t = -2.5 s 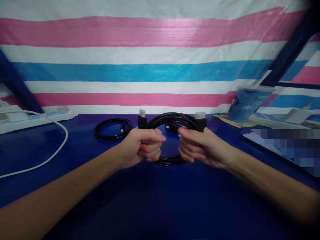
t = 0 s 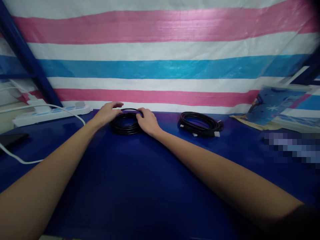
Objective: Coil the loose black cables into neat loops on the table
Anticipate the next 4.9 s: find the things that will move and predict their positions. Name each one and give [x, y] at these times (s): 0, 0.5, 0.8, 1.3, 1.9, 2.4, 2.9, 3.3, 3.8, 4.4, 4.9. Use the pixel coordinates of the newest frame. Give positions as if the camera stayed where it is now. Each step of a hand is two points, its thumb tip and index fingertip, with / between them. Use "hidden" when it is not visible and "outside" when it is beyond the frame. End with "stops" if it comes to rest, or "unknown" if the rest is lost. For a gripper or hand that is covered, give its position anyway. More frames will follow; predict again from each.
black HDMI cable: [200, 121] [200, 121] [200, 121] [199, 120] [235, 98] [185, 129] [185, 124] [186, 140] [206, 155] [195, 128] [186, 129]
left hand: [123, 111]/[123, 105] [128, 115]/[128, 114] [127, 112]/[128, 106] [139, 109]/[140, 107] [145, 113]/[148, 111] [173, 120]/[171, 114] [162, 125]/[164, 108] [174, 126]/[173, 105] [184, 135]/[185, 120] [177, 120]/[168, 126] [168, 126]/[170, 120]
right hand: [136, 114]/[137, 110] [133, 112]/[131, 117] [142, 106]/[139, 112] [198, 132]/[196, 130] [244, 91]/[237, 97] [180, 159]/[174, 148] [209, 114]/[207, 107] [201, 131]/[194, 124] [191, 143]/[187, 132] [225, 104]/[217, 93] [207, 120]/[193, 118]

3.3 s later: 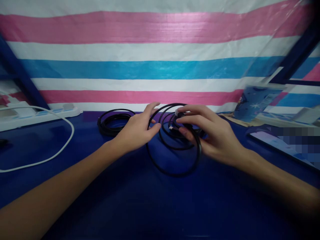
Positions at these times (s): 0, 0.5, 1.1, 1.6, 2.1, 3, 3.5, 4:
black HDMI cable: [174, 139] [190, 153] [181, 127] [174, 128] [177, 128] [179, 111] [179, 122] [182, 134]
left hand: [160, 125]/[160, 104] [169, 134]/[170, 119] [162, 119]/[154, 126] [155, 125]/[157, 119] [161, 106]/[165, 113] [167, 127]/[169, 122] [171, 130]/[167, 118] [186, 138]/[185, 138]
right hand: [184, 129]/[177, 122] [174, 141]/[170, 130] [202, 102]/[197, 92] [188, 118]/[176, 116] [189, 124]/[185, 123] [182, 143]/[180, 150] [185, 119]/[205, 136] [183, 135]/[199, 142]

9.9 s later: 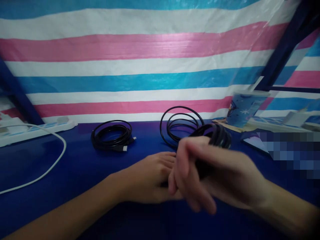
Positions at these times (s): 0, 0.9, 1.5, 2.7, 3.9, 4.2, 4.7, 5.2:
black HDMI cable: [200, 153] [169, 159] [172, 138] [158, 126] [202, 173] [173, 146] [179, 149] [180, 159]
left hand: [189, 189]/[181, 187] [167, 207]/[191, 148] [157, 134]/[154, 133] [137, 118]/[138, 115] unknown
right hand: [191, 132]/[190, 167] [162, 198]/[165, 200] [182, 139]/[184, 115] [194, 122]/[194, 130] [172, 126]/[177, 140] [175, 141]/[194, 158] [186, 150]/[202, 166] [179, 151]/[197, 165]

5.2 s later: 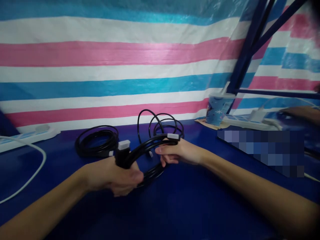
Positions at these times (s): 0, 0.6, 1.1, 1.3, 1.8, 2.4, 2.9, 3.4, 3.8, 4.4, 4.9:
black HDMI cable: [145, 160] [129, 146] [94, 137] [92, 138] stops
black HDMI cable: [160, 128] [160, 128] [160, 128] [160, 128] [168, 128] [156, 126] [153, 130] [153, 130] [152, 134] [148, 132] [156, 137]
left hand: [142, 172]/[111, 183] [127, 125]/[114, 133] [88, 134]/[85, 129] [83, 134]/[81, 125] [137, 148]/[147, 141] [155, 135]/[159, 142] [133, 131]/[139, 141] [122, 126]/[133, 128] [116, 118]/[116, 128] [133, 124]/[127, 138] [137, 125]/[148, 132]
right hand: [154, 153]/[170, 163] [139, 131]/[140, 141] [102, 132]/[107, 129] [101, 130]/[106, 128] [160, 144]/[160, 147] [157, 125]/[154, 122] [146, 155]/[133, 141] [150, 151]/[133, 135] [138, 161]/[144, 167] [157, 125]/[157, 118] [137, 152]/[134, 133]

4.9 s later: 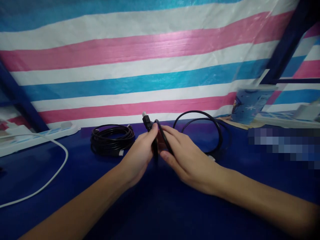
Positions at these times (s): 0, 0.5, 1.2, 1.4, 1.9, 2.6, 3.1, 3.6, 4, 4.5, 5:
black HDMI cable: [180, 136] [180, 135] [182, 135] [181, 138] [156, 133] [183, 147] [172, 151] [194, 139] [192, 160] [196, 132] [183, 153]
left hand: [159, 122]/[171, 130] [133, 115]/[139, 125] [158, 118]/[161, 145] [158, 118]/[169, 140] [150, 119]/[151, 124] [169, 129]/[188, 148] [174, 159]/[169, 159] [176, 145]/[167, 132] [205, 159]/[204, 162] [190, 157]/[195, 162] [178, 162]/[178, 163]
right hand: [161, 152]/[155, 131] [168, 162]/[147, 148] [165, 160]/[157, 152] [163, 157]/[155, 139] unknown

